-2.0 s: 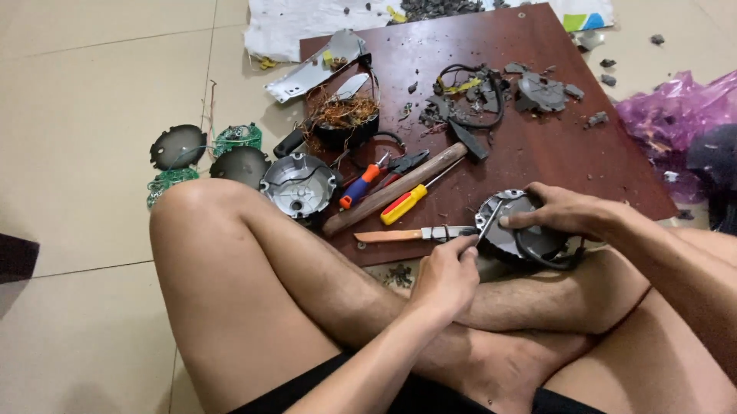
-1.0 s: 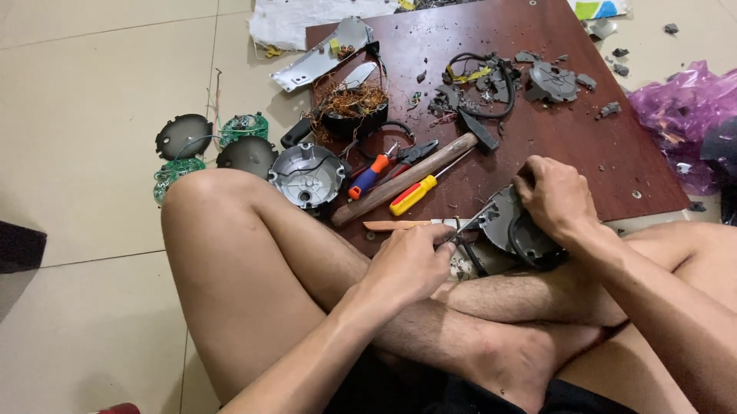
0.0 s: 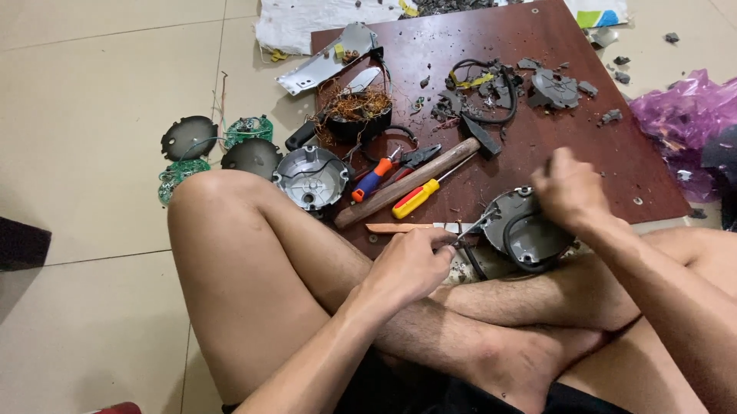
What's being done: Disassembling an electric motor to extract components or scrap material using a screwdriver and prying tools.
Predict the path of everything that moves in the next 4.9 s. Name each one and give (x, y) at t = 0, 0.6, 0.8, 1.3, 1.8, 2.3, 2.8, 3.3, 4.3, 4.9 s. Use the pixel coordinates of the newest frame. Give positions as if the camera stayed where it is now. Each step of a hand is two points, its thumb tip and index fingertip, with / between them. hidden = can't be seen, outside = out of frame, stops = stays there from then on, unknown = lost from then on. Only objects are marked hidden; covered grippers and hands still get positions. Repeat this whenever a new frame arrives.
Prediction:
black-handled flathead screwdriver: (458, 236) (455, 233) (457, 227) (468, 234) (478, 241) (473, 225) (487, 226) (465, 233) hidden (479, 239)
left hand: (444, 252)/(449, 244) (442, 247)/(458, 247) (448, 234)/(462, 234) (453, 213)/(451, 233) (464, 268)/(475, 262) (457, 249)/(464, 252) (479, 250)/(486, 234) (457, 255)/(467, 243) (494, 245)/(482, 260) (460, 265)/(471, 243)
right hand: (542, 169)/(552, 174) (496, 232)/(519, 189) (494, 231)/(514, 190) (506, 237)/(514, 191) (510, 236)/(521, 195) (494, 228)/(515, 188) (496, 224)/(520, 195) (504, 218)/(540, 187) (503, 230)/(530, 209) (506, 225)/(524, 211)

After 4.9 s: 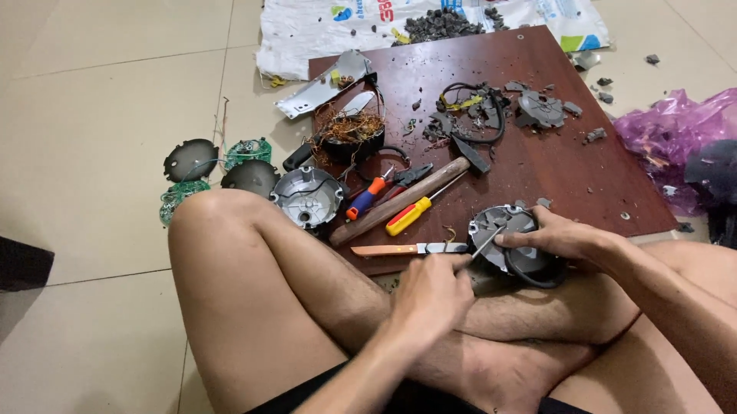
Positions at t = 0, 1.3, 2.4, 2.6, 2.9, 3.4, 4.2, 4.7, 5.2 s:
round metal motor housing with black cable: (512, 243) (521, 251) (506, 246) (500, 246) (507, 249) (538, 268) (506, 246) stops
black-handled flathead screwdriver: (474, 255) hidden (461, 247) (460, 244) hidden hidden (458, 247) (465, 236) (458, 242)
left hand: (457, 281)/(467, 259) (473, 250)/(475, 257) (442, 265)/(459, 269) (438, 258)/(450, 267) (457, 237)/(457, 244) (506, 241)/(494, 248) (449, 265)/(461, 264) (445, 240)/(438, 244) (448, 225)/(441, 228)
right hand: (502, 242)/(519, 228) (490, 255)/(520, 223) (485, 253)/(515, 216) (484, 255)/(511, 214) (483, 253)/(509, 216) (494, 245)/(513, 223) (489, 245)/(519, 218) (481, 255)/(510, 223) (494, 253)/(508, 221)

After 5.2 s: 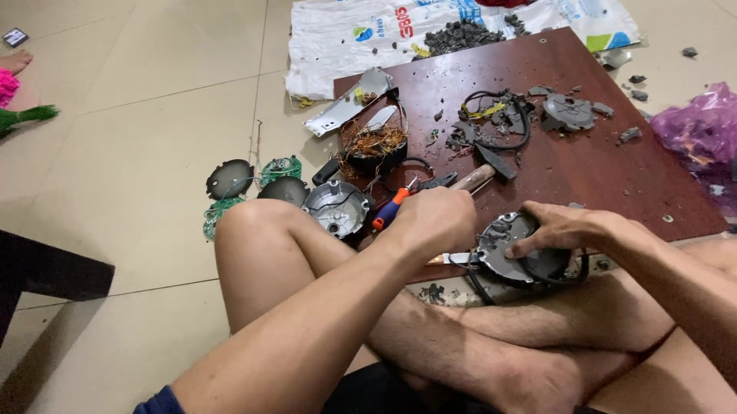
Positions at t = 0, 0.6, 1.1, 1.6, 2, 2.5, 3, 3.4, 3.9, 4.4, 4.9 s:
round metal motor housing with black cable: (522, 248) (531, 238) (532, 236) (531, 242) (537, 250) (533, 251) (536, 246) (535, 248) (530, 240) stops
black-handled flathead screwdriver: (471, 242) (465, 248) (486, 233) (470, 243) (454, 230) (449, 238) (463, 247) (463, 243) (466, 250) (475, 260) (483, 270)
left hand: (460, 226)/(454, 229) (447, 260)/(461, 253) (462, 242)/(462, 253) (454, 257)/(466, 245) (455, 242)/(461, 232) (456, 253)/(458, 243) (461, 261)/(464, 252) (459, 260)/(456, 241) (448, 266)/(461, 264) (479, 264)/(470, 265) (471, 300)/(480, 300)
right hand: (513, 253)/(528, 220) (523, 239)/(536, 209) (525, 237)/(538, 218) (516, 245)/(532, 219) (526, 222)/(525, 197) (526, 225)/(527, 216) (519, 219)/(536, 222) (548, 173)/(555, 184) (519, 250)/(543, 196) (518, 261)/(529, 210) (523, 254)/(538, 203)

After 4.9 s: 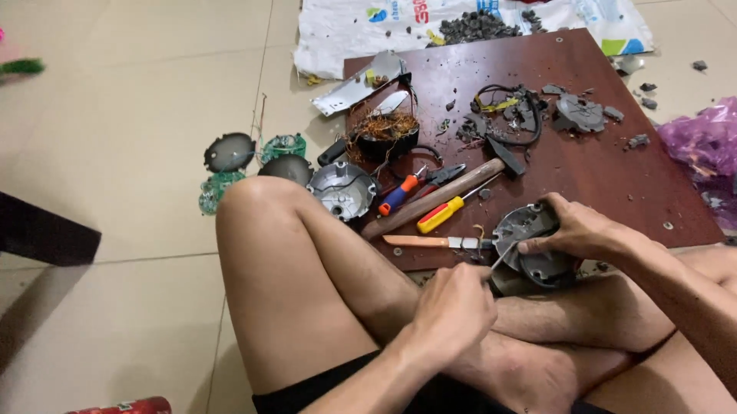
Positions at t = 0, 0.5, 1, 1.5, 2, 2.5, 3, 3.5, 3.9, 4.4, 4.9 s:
black-handled flathead screwdriver: (492, 267) (485, 254) (505, 251) (479, 232) (485, 236) (486, 239) (487, 248) (489, 257) (487, 250) (489, 241) (489, 235)
left hand: (479, 296)/(486, 296) (458, 277)/(477, 264) (497, 273)/(504, 261) (474, 239)/(483, 238) (464, 247)/(465, 251) (466, 247)/(462, 255) (485, 256)/(485, 267) (477, 282)/(486, 275) (477, 268)/(479, 258) (477, 263)/(487, 263) (484, 251)/(488, 238)
right hand: (525, 254)/(542, 206) (522, 249)/(538, 212) (523, 242)/(542, 219) (512, 247)/(548, 213) (506, 258)/(533, 209) (508, 260)/(524, 209) (513, 253)/(527, 209) (524, 248)/(538, 198) (527, 236)/(546, 207) (511, 243)/(534, 212) (522, 223)/(559, 215)

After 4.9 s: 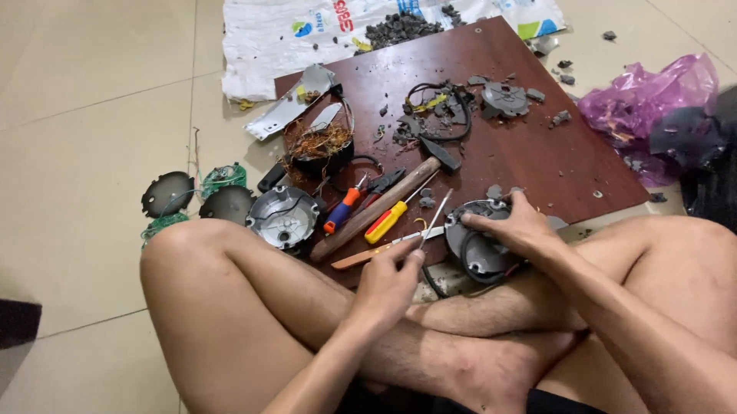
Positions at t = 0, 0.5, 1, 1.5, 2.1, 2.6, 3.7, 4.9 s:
round metal motor housing with black cable: (485, 239) (471, 244) (476, 246) (464, 244) (471, 233) (463, 236) (467, 235) (468, 241)
black-handled flathead screwdriver: (421, 240) (428, 246) (422, 251) (412, 255) (419, 260) (429, 241) (427, 238) (410, 259)
left hand: (417, 258)/(424, 243) (424, 262)/(423, 247) (421, 269)/(419, 249) (406, 272)/(408, 255) (411, 284)/(414, 265) (419, 263)/(426, 265) (432, 256)/(443, 246) (401, 281)/(401, 266)
right hand: (460, 219)/(497, 204) (448, 219)/(487, 203) (490, 200)/(499, 212) (459, 255)/(505, 231) (471, 239)/(494, 203) (457, 242)/(472, 204) (460, 235)/(481, 208) (463, 229)/(483, 211)

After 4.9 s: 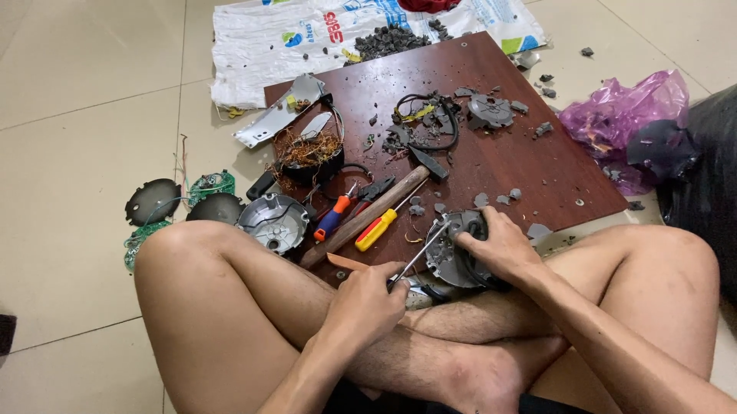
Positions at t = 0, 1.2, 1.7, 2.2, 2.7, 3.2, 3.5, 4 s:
right hand: (460, 237)/(479, 220) (460, 239)/(478, 227) (459, 238)/(478, 228) (458, 238)/(480, 224) (459, 239)/(482, 216) (460, 238)/(482, 217) (447, 235)/(483, 216) (446, 231)/(481, 209)

